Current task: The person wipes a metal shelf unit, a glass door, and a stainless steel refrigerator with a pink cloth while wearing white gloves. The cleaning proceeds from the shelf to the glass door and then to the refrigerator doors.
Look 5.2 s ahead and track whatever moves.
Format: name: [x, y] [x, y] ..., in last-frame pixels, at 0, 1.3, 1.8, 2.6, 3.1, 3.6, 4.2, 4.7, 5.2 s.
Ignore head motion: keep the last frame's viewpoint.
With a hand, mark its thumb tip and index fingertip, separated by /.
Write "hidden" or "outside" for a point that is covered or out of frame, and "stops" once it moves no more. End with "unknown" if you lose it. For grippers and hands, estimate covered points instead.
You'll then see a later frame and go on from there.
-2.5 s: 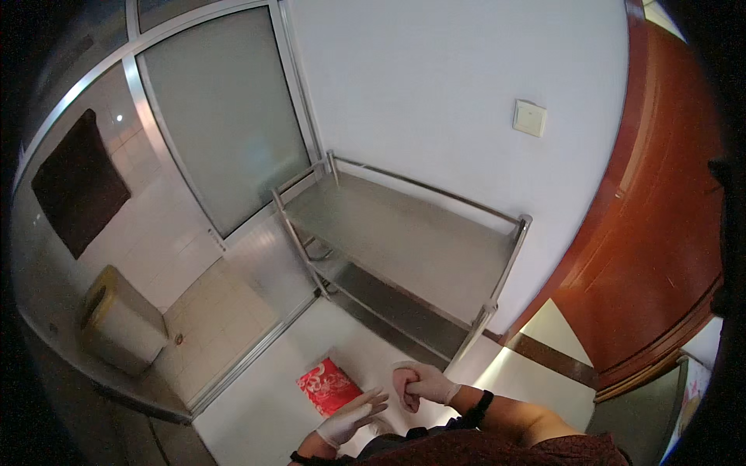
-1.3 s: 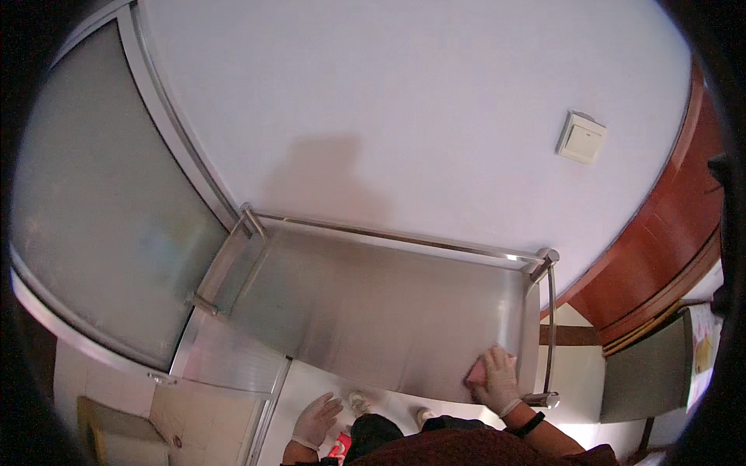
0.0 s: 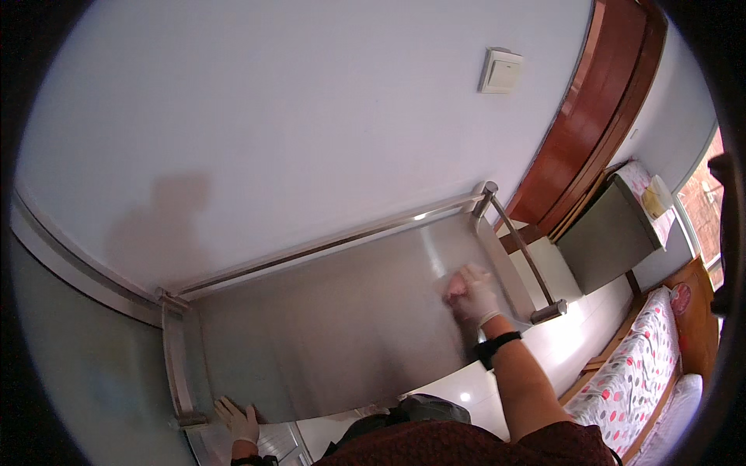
pink cloth: [459, 285] [471, 231] [387, 250] [336, 333] [439, 336] [274, 391] [374, 296] [212, 308] [192, 353]
left hand: [250, 406]/[219, 396] [248, 412]/[217, 401] [250, 414]/[218, 402] [249, 409]/[219, 400] [254, 406]/[222, 397] [193, 422]/[187, 404] [177, 400]/[170, 388] [174, 407]/[168, 394] [175, 405]/[172, 394]
right hand: [456, 293]/[458, 275] [467, 232]/[480, 220] [375, 260]/[387, 243] [337, 355]/[324, 326] [432, 350]/[439, 324] [280, 415]/[262, 386] [362, 301]/[374, 287] [208, 321]/[205, 296] [198, 361]/[183, 346]

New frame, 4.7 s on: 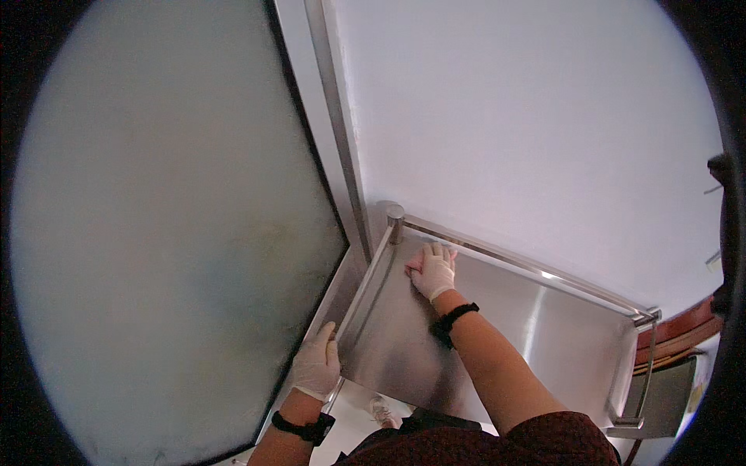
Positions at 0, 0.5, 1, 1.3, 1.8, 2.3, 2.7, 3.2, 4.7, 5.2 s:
pink cloth: [427, 261] [377, 290] [353, 330] [355, 338] [404, 289] [389, 254] [391, 246] [391, 258] [354, 355] [432, 380]
left hand: [332, 342]/[330, 322] [334, 339]/[333, 323] [332, 332]/[330, 313] [336, 323]/[335, 308] [337, 326]/[337, 311] [335, 335]/[331, 319] [337, 337]/[332, 321] [337, 334]/[331, 320] [334, 325]/[326, 308] [298, 339]/[303, 321]
right hand: [413, 270]/[426, 245] [379, 302]/[369, 276] [337, 354]/[328, 329] [350, 359]/[342, 338] [402, 303]/[396, 277] [370, 276]/[375, 248] [368, 270]/[376, 243] [383, 281]/[383, 255] [355, 377]/[339, 346] [429, 398]/[420, 369]

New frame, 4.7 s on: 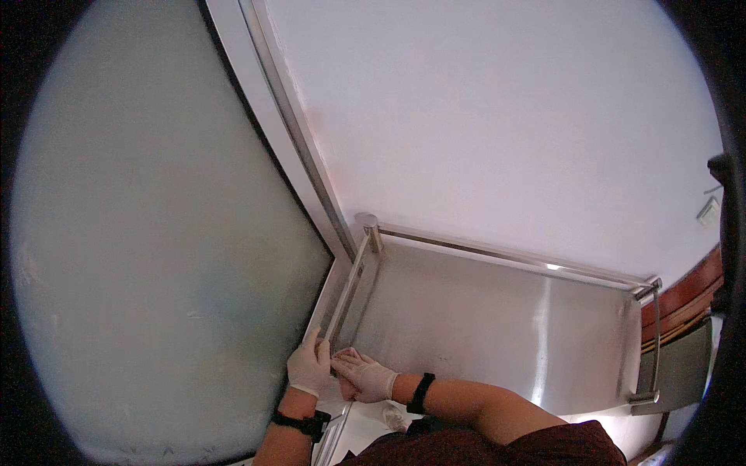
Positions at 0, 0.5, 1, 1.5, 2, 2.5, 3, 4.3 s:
pink cloth: [349, 373] [432, 389] [314, 383] [357, 278] [360, 226] [518, 266] [589, 323] [408, 384]
left hand: [324, 342]/[315, 326] [288, 358]/[292, 341] [308, 380]/[296, 358] [340, 344]/[319, 311] [338, 346]/[318, 317] [338, 344]/[321, 319] [337, 344]/[324, 319] [334, 338]/[324, 315]
right hand: [351, 395]/[332, 364] [432, 408]/[418, 379] [327, 387]/[295, 370] [361, 288]/[356, 281] [362, 235]/[359, 208] [520, 270]/[521, 254] [587, 317]/[601, 304] [409, 400]/[402, 370]

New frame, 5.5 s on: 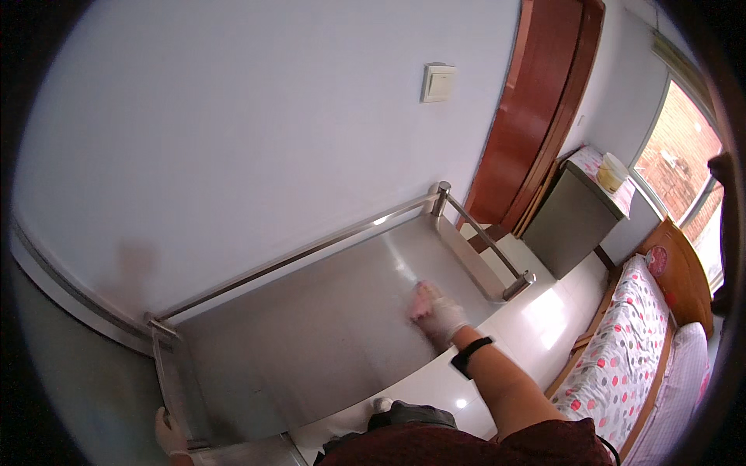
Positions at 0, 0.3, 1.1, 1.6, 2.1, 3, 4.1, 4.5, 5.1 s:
pink cloth: [423, 303] [463, 266] [320, 355] [445, 268] [231, 336] [387, 311] [477, 283] [439, 235] [434, 232]
left hand: [167, 416]/[160, 409] [169, 420]/[164, 414] [173, 420]/[168, 414] [177, 423]/[168, 415] [180, 423]/[173, 414] [171, 425]/[166, 418] [172, 424]/[167, 420] [172, 426]/[169, 427] [171, 429]/[168, 429]
right hand: [419, 319]/[422, 288] [453, 270]/[463, 259] [328, 371]/[312, 341] [441, 264]/[446, 257] [233, 353]/[224, 323] [388, 326]/[385, 295] [471, 290]/[487, 270] [436, 242]/[449, 221] [426, 238]/[441, 221]

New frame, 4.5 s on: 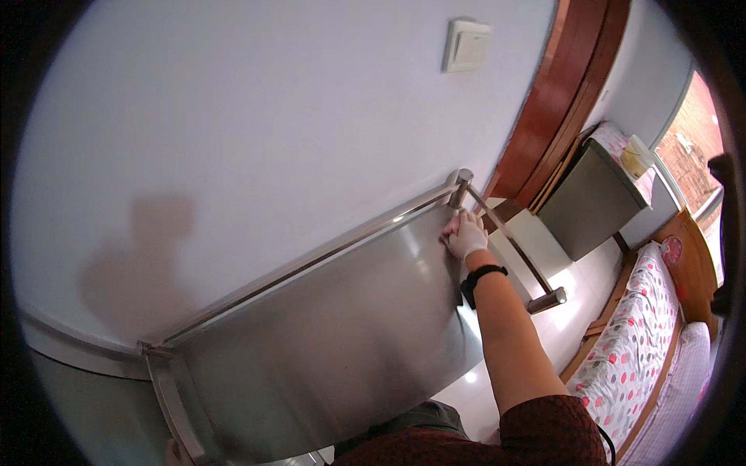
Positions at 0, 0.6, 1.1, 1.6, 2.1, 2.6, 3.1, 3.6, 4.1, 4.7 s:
pink cloth: [456, 226] [450, 223] [450, 218] [440, 222] [440, 221] [458, 288] [467, 199] [471, 202] [504, 243] [473, 320]
right hand: [451, 235]/[466, 210] [441, 232]/[458, 210] [439, 221]/[453, 210] [429, 229]/[447, 207] [432, 233]/[443, 209] [463, 292]/[458, 271] [461, 212]/[469, 193] [473, 213]/[471, 194] [504, 252]/[505, 235] [467, 340]/[475, 304]

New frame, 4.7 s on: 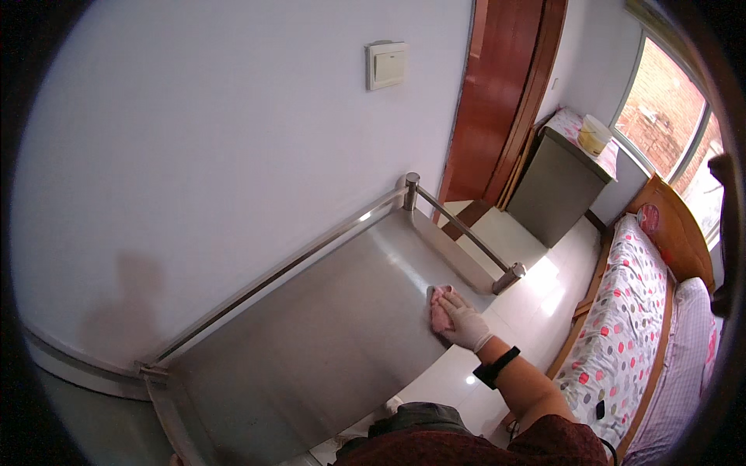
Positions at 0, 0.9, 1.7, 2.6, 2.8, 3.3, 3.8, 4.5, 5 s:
pink cloth: [442, 309] [382, 352] [329, 399] [380, 366] [385, 346] [434, 287] [321, 380] [260, 389] [310, 359]
left hand: [184, 455]/[176, 451] [186, 453]/[178, 448] [185, 448]/[177, 443] [355, 412]/[340, 381] [399, 369]/[378, 333] [442, 309]/[438, 279] [332, 400]/[324, 372] [281, 394]/[255, 374] [335, 373]/[312, 346]
right hand: [440, 328]/[442, 294] [369, 378]/[379, 341] [330, 418]/[326, 387] [482, 411]/[482, 399] [490, 424]/[490, 415] [483, 447]/[484, 444] [468, 449]/[470, 445] outside [465, 455]/[461, 447]

